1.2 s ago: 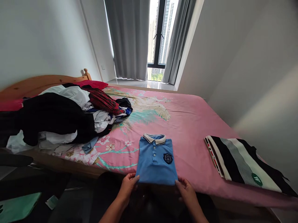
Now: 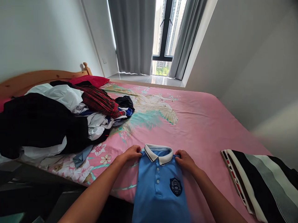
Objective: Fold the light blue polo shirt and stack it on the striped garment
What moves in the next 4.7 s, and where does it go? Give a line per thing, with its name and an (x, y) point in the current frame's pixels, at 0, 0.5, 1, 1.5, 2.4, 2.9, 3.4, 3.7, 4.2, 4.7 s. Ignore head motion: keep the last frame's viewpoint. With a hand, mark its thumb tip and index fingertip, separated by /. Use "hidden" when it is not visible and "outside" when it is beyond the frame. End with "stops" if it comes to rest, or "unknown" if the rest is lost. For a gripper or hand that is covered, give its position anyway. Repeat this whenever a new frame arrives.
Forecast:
left hand: (142, 155)/(141, 155) (142, 154)/(139, 155) (143, 150)/(142, 149) (142, 151)/(143, 151) (143, 154)/(140, 161) (141, 152)/(140, 157) (140, 154)/(138, 164) (138, 158)/(138, 160) (140, 162)/(139, 165) (141, 168)/(139, 174)
right hand: (177, 157)/(175, 155) (176, 156)/(175, 155) (177, 153)/(175, 153) (175, 152)/(173, 151) (179, 160)/(179, 166) (180, 158)/(179, 162) (180, 159)/(179, 165) (180, 158)/(180, 162) (181, 159)/(180, 162) (181, 167)/(181, 173)

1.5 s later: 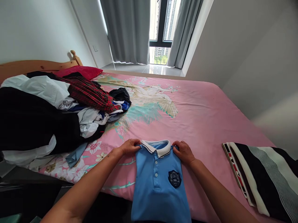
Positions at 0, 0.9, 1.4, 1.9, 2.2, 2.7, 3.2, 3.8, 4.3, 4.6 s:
left hand: (140, 148)/(140, 147) (140, 151)/(138, 158) (138, 149)/(137, 154) (137, 151)/(136, 161) (135, 155)/(136, 157) (137, 159)/(137, 162) (139, 165)/(137, 171) (139, 171)/(137, 175) (138, 151)/(138, 155) (137, 151)/(139, 146)
right hand: (175, 147)/(173, 145) (179, 156)/(179, 161) (180, 153)/(179, 158) (180, 154)/(179, 160) (180, 154)/(179, 157) (181, 154)/(180, 157) (181, 163)/(181, 168) (181, 157)/(181, 160) (178, 149)/(179, 152) (177, 148)/(179, 151)

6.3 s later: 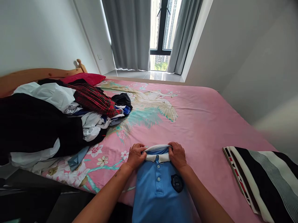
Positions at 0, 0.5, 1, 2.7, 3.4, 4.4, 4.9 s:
light blue polo shirt: (160, 185) (161, 185) (162, 184) (162, 185) (162, 187) (161, 189) (163, 193)
left hand: (145, 152)/(148, 148) (138, 152)/(141, 151) (142, 148)/(140, 151) (146, 160)/(142, 162) (141, 164)/(139, 169) (144, 189)/(137, 196) (143, 209)/(134, 215)
right hand: (171, 148)/(168, 146) (181, 152)/(178, 150) (183, 154)/(185, 154) (185, 166)/(184, 167) (183, 167)/(183, 171) (188, 200)/(188, 206) (187, 188)/(186, 193)

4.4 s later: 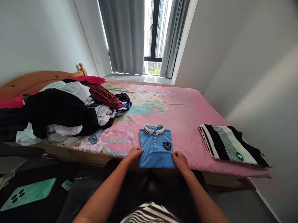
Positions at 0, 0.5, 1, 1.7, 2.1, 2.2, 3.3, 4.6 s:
left hand: (146, 148)/(141, 153) (146, 156)/(140, 161) (142, 157)/(141, 166) (143, 143)/(141, 148) (143, 145)/(141, 146) (141, 146)/(140, 145) (143, 142)/(138, 143) (145, 150)/(141, 155)
right hand: (173, 152)/(173, 157) (172, 146)/(172, 151) (146, 136)/(147, 138) (163, 139)/(163, 136) (163, 141)/(164, 137) (163, 141)/(164, 137) (164, 139)/(167, 135) (173, 148)/(175, 154)

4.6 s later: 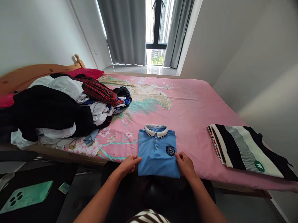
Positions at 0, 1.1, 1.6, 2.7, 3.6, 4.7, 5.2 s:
light blue polo shirt: (158, 152) (158, 151) (158, 152) (158, 152) (158, 151) (159, 134) (157, 127)
left hand: (143, 157)/(139, 161) (143, 161)/(141, 164) (139, 149)/(137, 157) (144, 133)/(141, 136) (145, 167)/(141, 168) unknown
right hand: (177, 153)/(178, 160) (180, 163)/(179, 168) (174, 150)/(175, 156) (174, 133)/(174, 136) (175, 169)/(179, 167) (179, 135)/(179, 135) (173, 132)/(174, 130)

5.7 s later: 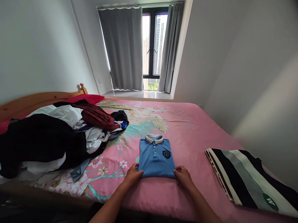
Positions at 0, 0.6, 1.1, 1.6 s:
left hand: (143, 171)/(141, 165) (154, 166)/(150, 155) (151, 171)/(147, 158) (162, 192)/(158, 189)
right hand: (174, 169)/(175, 169) (165, 167)/(166, 157) (171, 181)/(166, 167) (174, 174)/(166, 168)

